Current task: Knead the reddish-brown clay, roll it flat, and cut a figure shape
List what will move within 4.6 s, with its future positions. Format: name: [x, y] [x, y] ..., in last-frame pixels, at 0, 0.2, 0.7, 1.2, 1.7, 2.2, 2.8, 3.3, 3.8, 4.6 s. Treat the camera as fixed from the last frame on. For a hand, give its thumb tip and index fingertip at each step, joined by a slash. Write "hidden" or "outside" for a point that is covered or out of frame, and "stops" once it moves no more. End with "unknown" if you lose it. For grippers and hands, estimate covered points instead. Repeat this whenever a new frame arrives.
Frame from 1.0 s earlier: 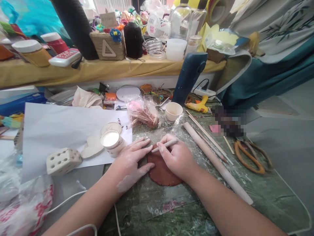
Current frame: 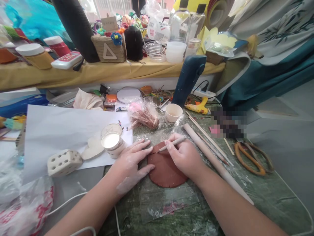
gray clay carving knife: [172, 144] [175, 143] [181, 142] [185, 140] [197, 137] [221, 138] [187, 149] [172, 174] [172, 175] [171, 177]
left hand: [151, 165]/[154, 149] [151, 165]/[154, 150] [151, 165]/[154, 149] [151, 164]/[154, 149] [151, 163]/[154, 148] [151, 163]/[153, 149] [155, 184]/[156, 147] [150, 192]/[156, 148] [149, 166]/[157, 148] [154, 176]/[156, 148]
right hand: [166, 141]/[168, 150] [169, 141]/[171, 149] [175, 139]/[178, 148] [180, 138]/[182, 146] [190, 135]/[191, 144] [211, 131]/[208, 140] [185, 145]/[185, 151] [168, 167]/[171, 177] [169, 167]/[171, 177] [166, 173]/[172, 183]

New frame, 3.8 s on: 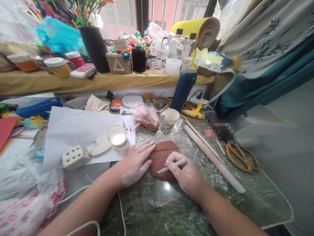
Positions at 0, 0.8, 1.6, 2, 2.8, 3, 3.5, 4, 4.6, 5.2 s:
gray clay carving knife: [170, 167] [170, 169] [174, 168] [178, 167] [186, 166] [187, 166] [191, 165] [198, 166] [210, 168] [212, 165]
left hand: [150, 161]/[157, 147] [154, 171]/[157, 146] stops
right hand: [168, 160]/[170, 169] [165, 165]/[170, 174] [171, 163]/[173, 172] [174, 161]/[175, 171] [183, 160]/[184, 169] [184, 159]/[184, 168] [188, 159]/[189, 168] [195, 160]/[195, 168] [208, 160]/[205, 168] [207, 160]/[201, 168]

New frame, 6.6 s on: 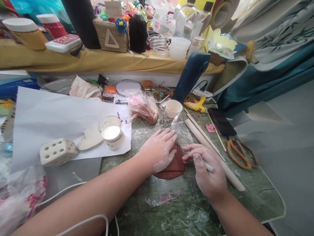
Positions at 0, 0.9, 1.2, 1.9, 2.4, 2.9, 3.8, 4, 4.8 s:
gray clay carving knife: [199, 161] [196, 166] [198, 171] [207, 193] [215, 198] [188, 175] [164, 161] [162, 166] [165, 183]
right hand: [195, 156]/[187, 161] [193, 161]/[186, 166] [195, 167]/[189, 173] [203, 188]/[196, 196] [216, 193]/[205, 202] [185, 174]/[176, 173] [156, 159]/[149, 160] [155, 163]/[148, 164] [158, 180]/[150, 183]

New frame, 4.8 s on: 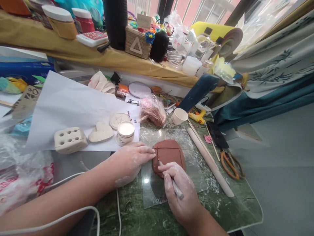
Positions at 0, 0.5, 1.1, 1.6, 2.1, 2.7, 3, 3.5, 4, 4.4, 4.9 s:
gray clay carving knife: [171, 181] [174, 194] [188, 214] [191, 158] [195, 163] stops
left hand: [141, 160]/[157, 158] [142, 160]/[157, 158] [142, 160]/[157, 159] [151, 160]/[161, 154] [154, 173]/[167, 162] [156, 171]/[165, 146] [156, 170]/[164, 147] [157, 170]/[165, 147] [157, 166]/[165, 148] [158, 165]/[165, 147] [155, 166]/[162, 139]
right hand: [168, 177]/[161, 178] [170, 190]/[164, 195] [183, 209]/[177, 210] [190, 167]/[187, 155] [185, 173]/[182, 153] [188, 175]/[183, 152] [187, 171]/[183, 151] [187, 171]/[183, 151] [184, 165]/[182, 147] [184, 163]/[180, 148] [184, 162]/[182, 144]

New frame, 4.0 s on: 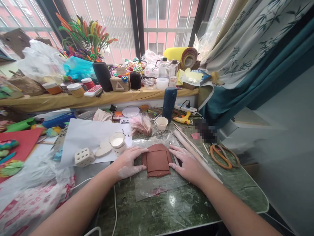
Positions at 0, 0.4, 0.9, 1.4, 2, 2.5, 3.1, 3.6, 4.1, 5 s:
wide reddish-brown clay offcut: [144, 161] [144, 159] [144, 160] [144, 157] [144, 154] [143, 152] stops
thin reddish-brown clay offcut: [169, 157] [169, 156] [169, 155] [169, 154] [169, 152] [168, 149] [168, 148] [167, 146] stops
left hand: [145, 168]/[150, 152] [145, 167]/[150, 151] [145, 168]/[147, 145] [145, 164]/[148, 146] [145, 160]/[148, 145] [145, 157]/[148, 146] [144, 155]/[147, 145] [144, 154]/[147, 144] [144, 154]/[148, 146] [148, 179]/[151, 174]
right hand: [171, 164]/[168, 149] [170, 163]/[167, 150] [171, 161]/[167, 147] [170, 161]/[167, 146] [169, 157]/[166, 146] [170, 153]/[165, 146] [170, 151]/[166, 145] [168, 146]/[165, 145] [167, 150]/[163, 144] [171, 173]/[167, 169]

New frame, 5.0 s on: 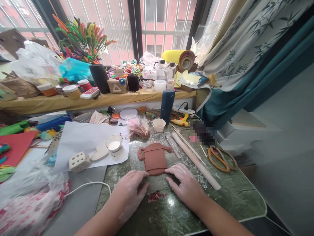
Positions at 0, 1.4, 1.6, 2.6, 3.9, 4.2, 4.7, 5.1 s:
left hand: [145, 184]/[149, 179] [149, 185]/[155, 179] [148, 186]/[156, 179] [149, 182]/[154, 183] [149, 185]/[154, 185] [149, 187]/[155, 183] [148, 193]/[158, 185] [151, 195]/[156, 187]
right hand: [169, 177]/[165, 173] [172, 175]/[166, 175] [171, 177]/[166, 178] [175, 180]/[170, 181] [175, 180]/[168, 180] [174, 181]/[166, 179] [174, 185]/[166, 186] [172, 190]/[168, 191]

